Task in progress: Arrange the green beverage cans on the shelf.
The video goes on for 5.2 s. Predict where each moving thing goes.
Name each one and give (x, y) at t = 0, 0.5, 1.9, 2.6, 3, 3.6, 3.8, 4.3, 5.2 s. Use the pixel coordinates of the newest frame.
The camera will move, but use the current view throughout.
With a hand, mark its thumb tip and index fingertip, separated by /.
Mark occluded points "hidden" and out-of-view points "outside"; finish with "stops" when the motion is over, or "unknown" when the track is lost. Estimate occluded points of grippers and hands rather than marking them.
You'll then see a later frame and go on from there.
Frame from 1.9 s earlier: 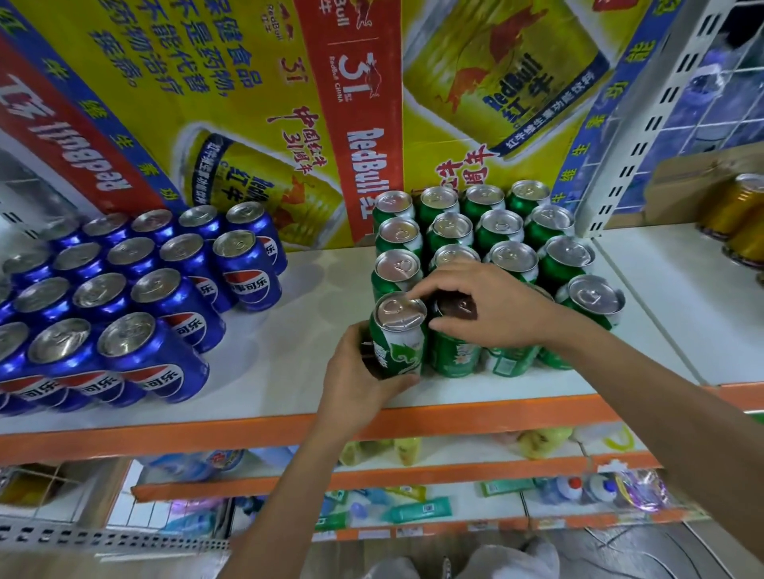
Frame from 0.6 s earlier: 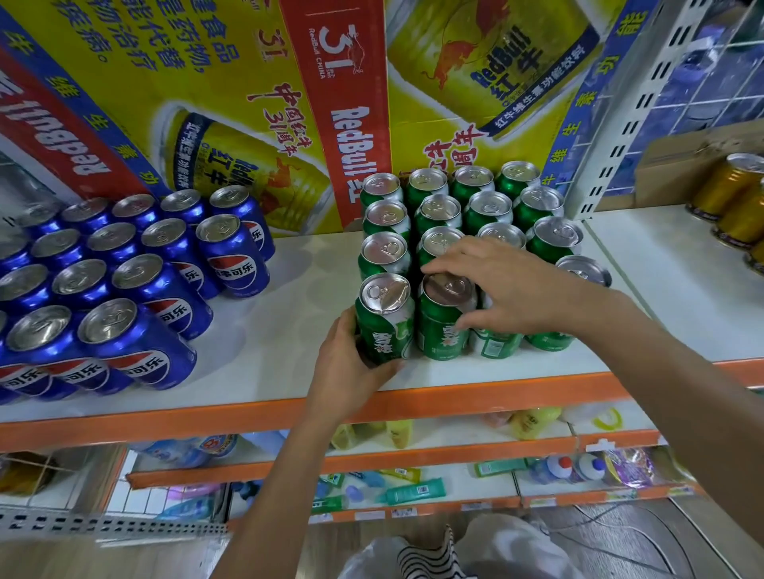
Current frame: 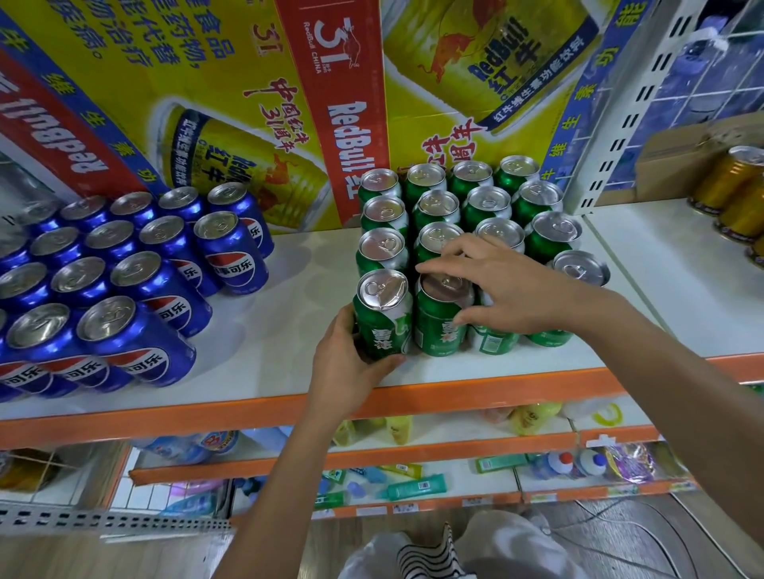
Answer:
green Sprite can: (383, 314) (383, 314) (391, 317) (394, 345) (394, 345) (394, 345) (394, 345) (394, 345) (395, 318)
green Sprite can: (494, 331) (494, 331) (509, 309) (510, 320) (509, 319) (503, 311) stops
green Sprite can: (567, 297) (567, 297) (567, 297) (567, 297) (567, 297) (567, 297) (567, 297) (582, 296) (567, 300)
left hand: (405, 356)/(369, 308) (411, 353)/(362, 291) (403, 309)/(389, 270) (451, 313)/(467, 264) (446, 317)/(467, 265) (444, 320)/(463, 267) (450, 321)/(465, 267) (527, 303)/(532, 243) (430, 291)/(417, 256)
right hand: (446, 317)/(411, 257) (456, 297)/(427, 241) (498, 312)/(479, 248) (507, 321)/(471, 269) (514, 319)/(480, 256) (513, 308)/(476, 246) (519, 303)/(490, 231) (572, 318)/(556, 242) (557, 297)/(549, 226)

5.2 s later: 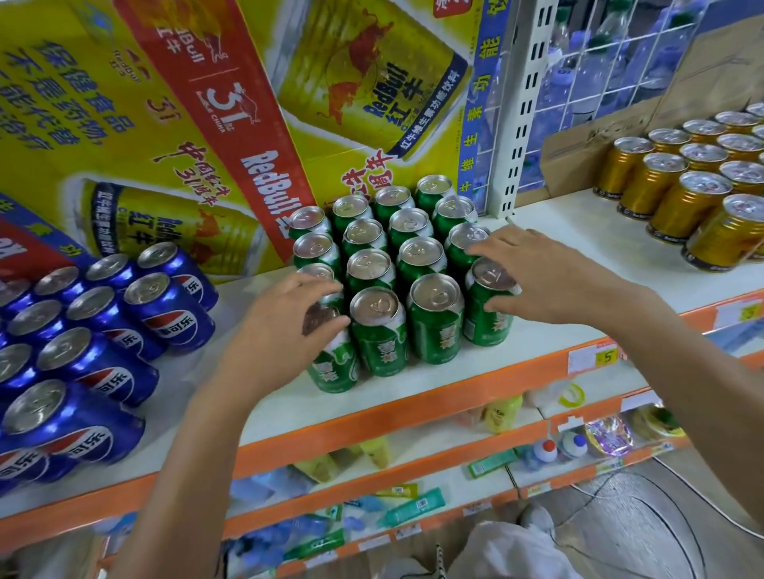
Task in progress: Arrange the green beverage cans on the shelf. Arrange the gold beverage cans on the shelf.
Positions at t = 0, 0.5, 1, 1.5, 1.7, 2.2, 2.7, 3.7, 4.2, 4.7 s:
green Sprite can: (330, 351) (324, 353) (322, 354) (352, 364) (352, 364) (352, 364) (352, 364) hidden hidden hidden
green Sprite can: (380, 332) (380, 332) (380, 332) (391, 338) (394, 336) (393, 335) (397, 322) hidden hidden hidden
green Sprite can: (489, 302) (482, 318) stops
left hand: (357, 319)/(344, 287) (336, 350)/(329, 300) (335, 334)/(319, 300) (393, 340)/(397, 281) (396, 343)/(393, 285) (401, 341)/(392, 286) (558, 267)/(540, 237) outside/(761, 159) outside outside
right hand: (478, 302)/(460, 238) (431, 326)/(407, 269) (431, 322)/(414, 268) (473, 309)/(443, 266) (445, 311)/(418, 289) (444, 318)/(412, 286) (571, 270)/(544, 230) outside outside outside

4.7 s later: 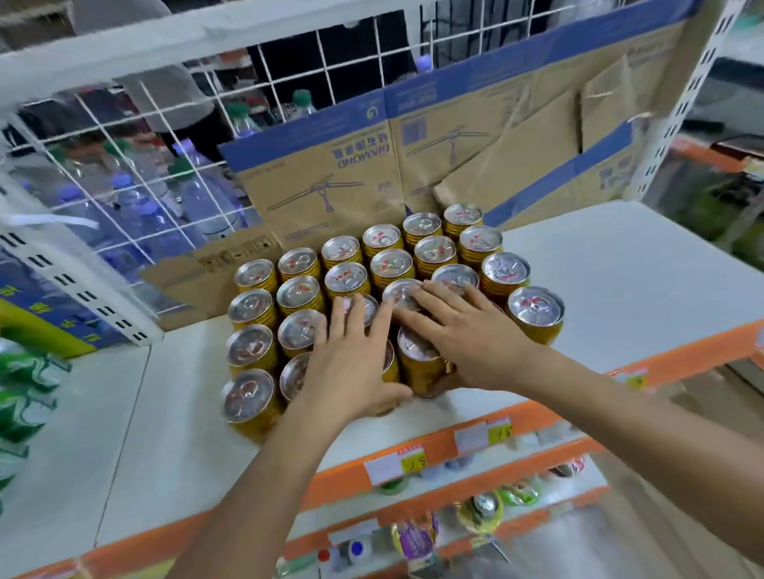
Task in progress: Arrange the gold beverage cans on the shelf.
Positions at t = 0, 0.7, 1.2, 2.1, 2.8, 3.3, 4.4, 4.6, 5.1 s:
gold Red Bull can: (254, 407) (254, 407) (254, 407) (252, 419) (248, 425) (248, 436) (235, 452) (234, 457) (237, 472)
gold Red Bull can: (298, 382) (298, 382) (298, 382) (314, 401) (313, 403) stops
gold Red Bull can: (535, 318) (532, 334) (532, 336) (526, 331) stops
left hand: (416, 380)/(388, 284) (483, 361)/(459, 278) (478, 364)/(456, 276) (261, 421)/(252, 370) (262, 421)/(256, 385) (263, 414)/(271, 354) (262, 422)/(264, 373) (277, 420)/(272, 360) (331, 399)/(304, 379)
right hand: (440, 398)/(402, 308) (475, 296)/(490, 244) (474, 291)/(496, 248) (295, 411)/(260, 368) (298, 394)/(280, 370) (289, 410)/(277, 354) (311, 414)/(267, 366) (309, 399)/(287, 348) (349, 366)/(355, 331)

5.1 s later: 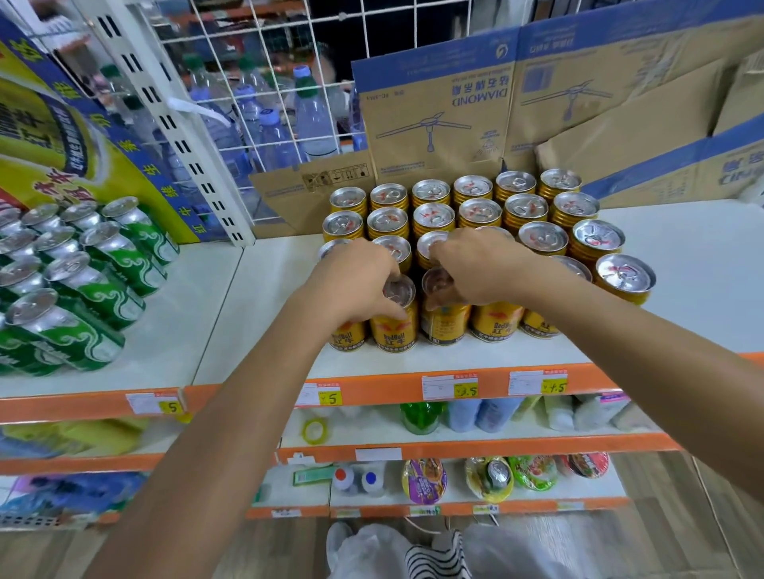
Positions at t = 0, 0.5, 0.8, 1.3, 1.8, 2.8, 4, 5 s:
gold Red Bull can: (346, 328) (346, 328) (346, 328) (346, 328) (346, 328) (345, 316) (336, 303) (336, 303)
gold Red Bull can: (394, 315) (394, 314) (394, 314) (394, 312) (397, 314) (403, 302) stops
gold Red Bull can: (444, 308) (444, 311) (445, 309) (443, 309) (443, 310) (442, 312) (446, 308) (450, 323)
left hand: (410, 311)/(386, 291) (407, 313)/(391, 279) (407, 310)/(396, 276) (407, 312)/(393, 280) (397, 337)/(394, 269) (350, 325)/(349, 266) (475, 298)/(469, 254) (533, 297)/(545, 244)
right hand: (428, 289)/(439, 260) (451, 302)/(409, 278) (429, 309)/(438, 260) (449, 300)/(417, 276) (451, 311)/(415, 266) (422, 306)/(394, 262) (492, 304)/(485, 258) (557, 305)/(542, 250)

